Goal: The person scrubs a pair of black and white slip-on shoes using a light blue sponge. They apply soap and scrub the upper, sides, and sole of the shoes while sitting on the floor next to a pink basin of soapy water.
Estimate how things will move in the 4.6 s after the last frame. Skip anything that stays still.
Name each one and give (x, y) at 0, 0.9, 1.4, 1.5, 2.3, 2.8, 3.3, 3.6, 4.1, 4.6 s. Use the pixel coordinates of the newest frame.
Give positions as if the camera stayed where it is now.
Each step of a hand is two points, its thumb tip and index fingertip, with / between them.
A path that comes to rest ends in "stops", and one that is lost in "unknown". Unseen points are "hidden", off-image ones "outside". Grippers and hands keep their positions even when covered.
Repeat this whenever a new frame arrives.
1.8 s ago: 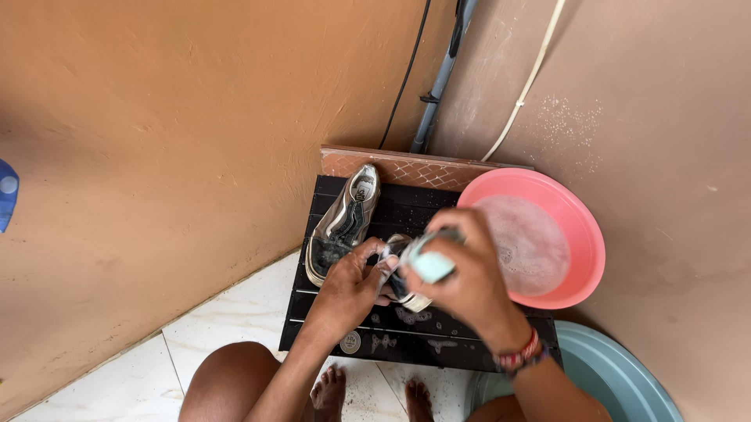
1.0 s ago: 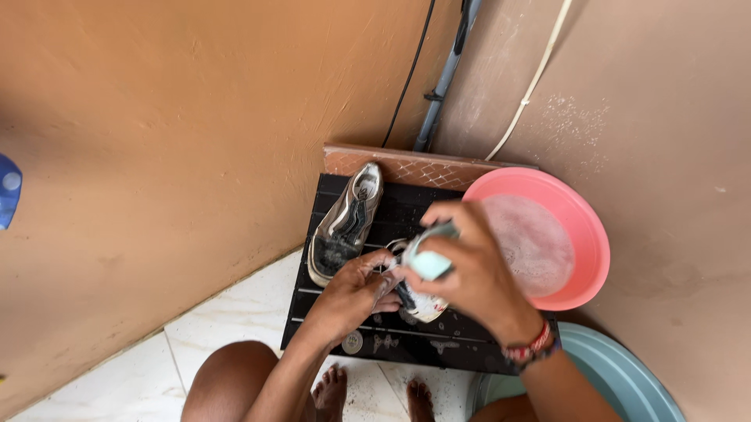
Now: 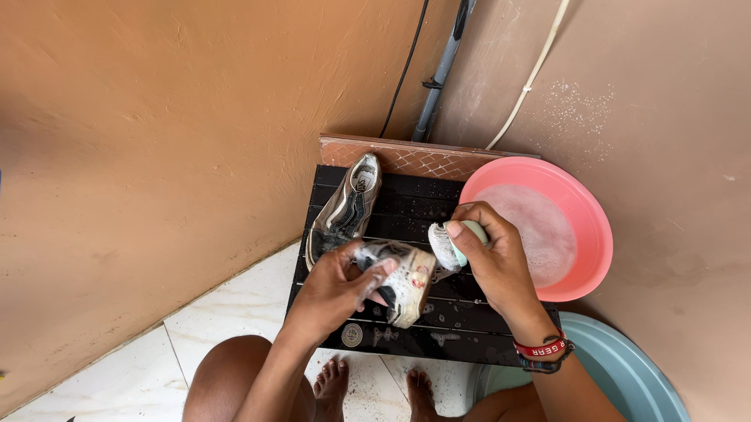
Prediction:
black and white sneaker: (397, 278) (428, 294) (428, 290) (431, 286) (417, 291) (407, 288) (403, 279) (396, 270) (408, 278) (395, 280)
light blue scrub brush: (455, 241) (458, 238) (503, 239) (493, 245) (459, 253) (438, 295) (447, 262) (427, 285) (449, 247) (423, 296)
left hand: (377, 271)/(377, 264) (427, 337)/(443, 264) (423, 318)/(446, 252) (428, 308)/(447, 247) (415, 323)/(434, 257) (403, 322)/(424, 267) (404, 306)/(422, 249) (396, 293)/(418, 229) (412, 305)/(429, 231) (389, 300)/(425, 235)
right hand: (450, 223)/(457, 239) (453, 222)/(461, 235) (481, 231)/(502, 235) (463, 248)/(488, 242) (434, 271)/(449, 247) (403, 326)/(426, 298) (415, 287)/(434, 259) (404, 307)/(415, 287) (417, 270)/(433, 246) (391, 330)/(406, 304)

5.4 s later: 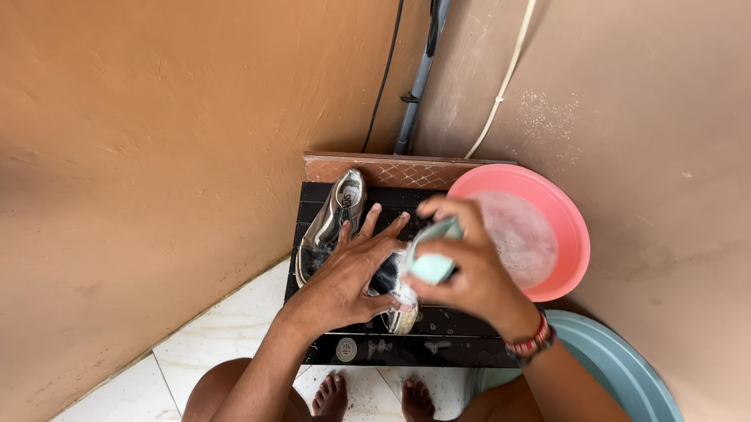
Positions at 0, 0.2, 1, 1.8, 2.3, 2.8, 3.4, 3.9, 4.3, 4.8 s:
light blue scrub brush: (432, 256) (407, 307) (425, 280) (434, 245) (417, 291) (433, 257) (424, 286) (430, 271) (437, 255) (435, 255)
left hand: (395, 305)/(408, 255) (378, 300)/(409, 258) (391, 293)/(411, 241) (388, 291)/(401, 238) (383, 291)/(409, 243) (390, 293)/(412, 241) (391, 290)/(412, 241) (386, 290)/(405, 235) (393, 295)/(417, 244) (394, 288)/(414, 236)
right hand: (403, 285)/(416, 259) (375, 340)/(392, 317) (398, 313)/(409, 282) (405, 260)/(416, 246) (387, 325)/(401, 302) (400, 285)/(414, 262) (394, 313)/(413, 303) (399, 302)/(411, 281) (405, 284)/(421, 266) (410, 279)/(423, 263)

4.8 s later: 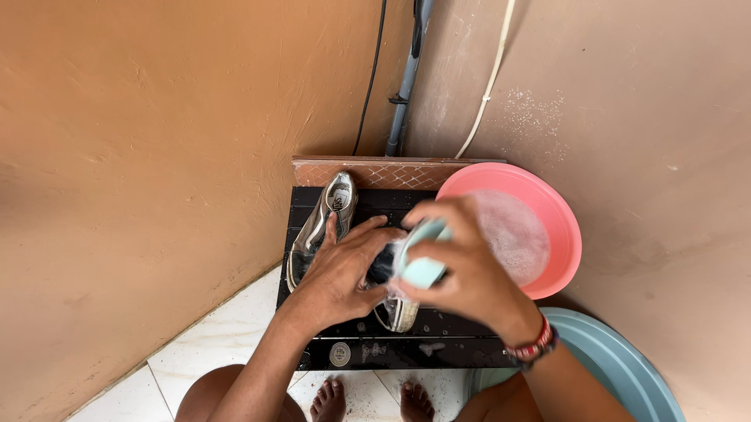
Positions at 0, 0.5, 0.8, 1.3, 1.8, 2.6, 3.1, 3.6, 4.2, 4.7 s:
black and white sneaker: (391, 279) (383, 261) (383, 266) (384, 265) (396, 281) (403, 291) (392, 291) (396, 297) stops
light blue scrub brush: (422, 257) (405, 298) (411, 280) (416, 288) (429, 239) (434, 252) (421, 287) (426, 282) (425, 269) (428, 254)
left hand: (384, 292)/(402, 239) (380, 281)/(389, 228) (376, 285)/(392, 228) (379, 285)/(392, 230) (396, 298)/(401, 242) (393, 306)/(411, 252) (394, 315)/(410, 248) (395, 326)/(405, 269) (386, 323)/(395, 269) (385, 323)/(392, 268)
right hand: (398, 282)/(410, 266) (386, 332)/(397, 317) (390, 305)/(405, 290) (396, 313)/(412, 295) (396, 249)/(423, 242) (401, 272)/(420, 254) (390, 317)/(406, 294) (404, 319)/(414, 283) (399, 288)/(414, 264) (409, 261)/(425, 249)

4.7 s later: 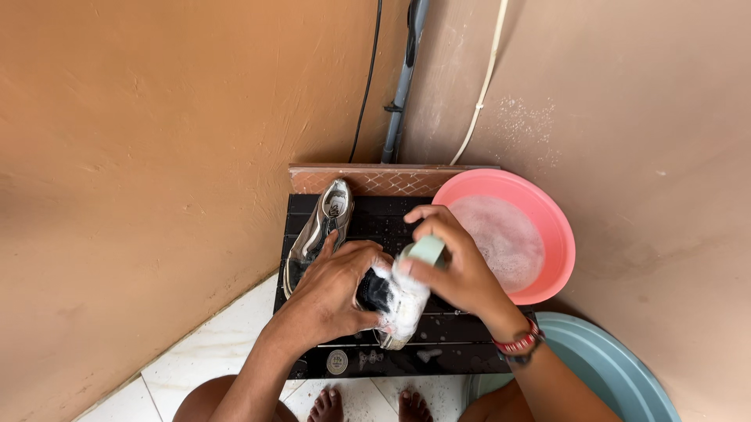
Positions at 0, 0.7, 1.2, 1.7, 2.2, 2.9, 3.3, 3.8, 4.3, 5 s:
black and white sneaker: (393, 300) (390, 287) (385, 277) (378, 270) (378, 269) (375, 266) (377, 267) (380, 274) (381, 274) (384, 267)
light blue scrub brush: (420, 257) (430, 241) (424, 241) (407, 262) (412, 242) (408, 242) (404, 245) (408, 259) (410, 248) (417, 242)
left hand: (379, 326)/(385, 271) (368, 307)/(399, 255) (375, 295)/(391, 237) (348, 282)/(383, 241) (341, 280)/(378, 240) (381, 285)/(359, 218) (385, 293)/(371, 236) (392, 305)/(373, 237) (394, 300)/(377, 239) (392, 294)/(373, 232)
right hand: (402, 264)/(417, 252) (416, 236)/(426, 228) (420, 229)/(418, 228) (393, 280)/(407, 261) (399, 242)/(414, 240) (392, 245)/(405, 241) (385, 255)/(398, 248) (385, 277)/(399, 249) (384, 258)/(404, 241) (393, 253)/(411, 237)

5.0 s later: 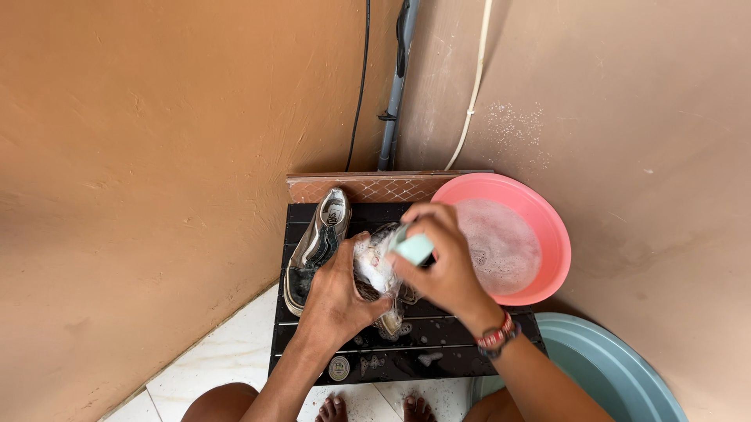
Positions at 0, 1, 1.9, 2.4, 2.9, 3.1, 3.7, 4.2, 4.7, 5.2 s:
black and white sneaker: (379, 272) (386, 279) (373, 276) (379, 275) (370, 268) (364, 268) (349, 264) (340, 254) (342, 250) (349, 256)
light blue scrub brush: (410, 246) (414, 240) (394, 282) (410, 241) (398, 269) (396, 244) (397, 248) (372, 268) (369, 269) (383, 264)
left hand: (388, 298)/(368, 238) (395, 308)/(374, 242) (385, 307)/(372, 242) (391, 298)/(367, 239) (374, 294)/(354, 237) (364, 282)/(345, 242) (338, 253)/(300, 224) (337, 258)/(318, 230) (338, 257)/(325, 218) (344, 261)/(331, 219)
right hand: (386, 258)/(403, 242) (390, 248)/(408, 230) (369, 304)/(391, 276) (389, 245)/(409, 233) (374, 286)/(394, 269) (384, 254)/(398, 244) (387, 255)/(400, 250) (364, 269)/(368, 268) (357, 270)/(365, 265) (370, 265)/(374, 266)

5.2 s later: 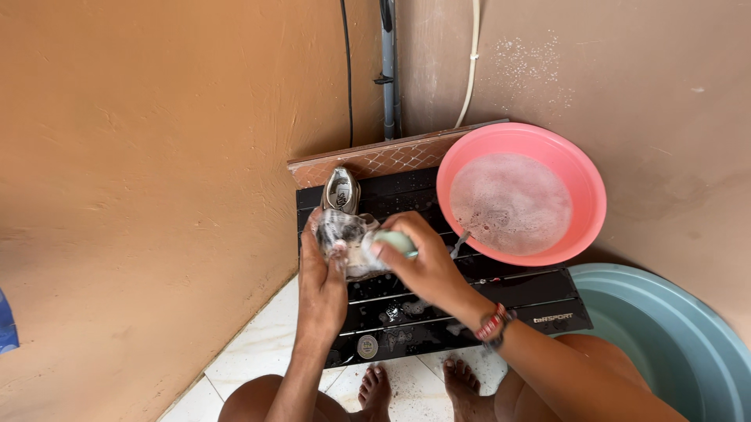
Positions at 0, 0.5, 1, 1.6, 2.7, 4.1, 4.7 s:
black and white sneaker: (350, 244) (358, 245) (351, 238) (361, 246) (357, 243) (362, 244) (369, 231)
light blue scrub brush: (388, 246) (396, 241) (377, 246) (399, 240) (391, 237) (398, 238) (406, 237)
left hand: (344, 250)/(325, 207) (334, 248)/(326, 208) (335, 247)/(336, 206) (335, 244)/(336, 210) (337, 249)/(338, 203) (341, 245)/(346, 217) (369, 271)/(374, 222)
right hand: (373, 249)/(381, 248) (382, 237)/(391, 242) (362, 250)/(368, 245) (385, 243)/(392, 235) (376, 248)/(386, 244) (380, 239)/(390, 232) (376, 250)/(394, 231)

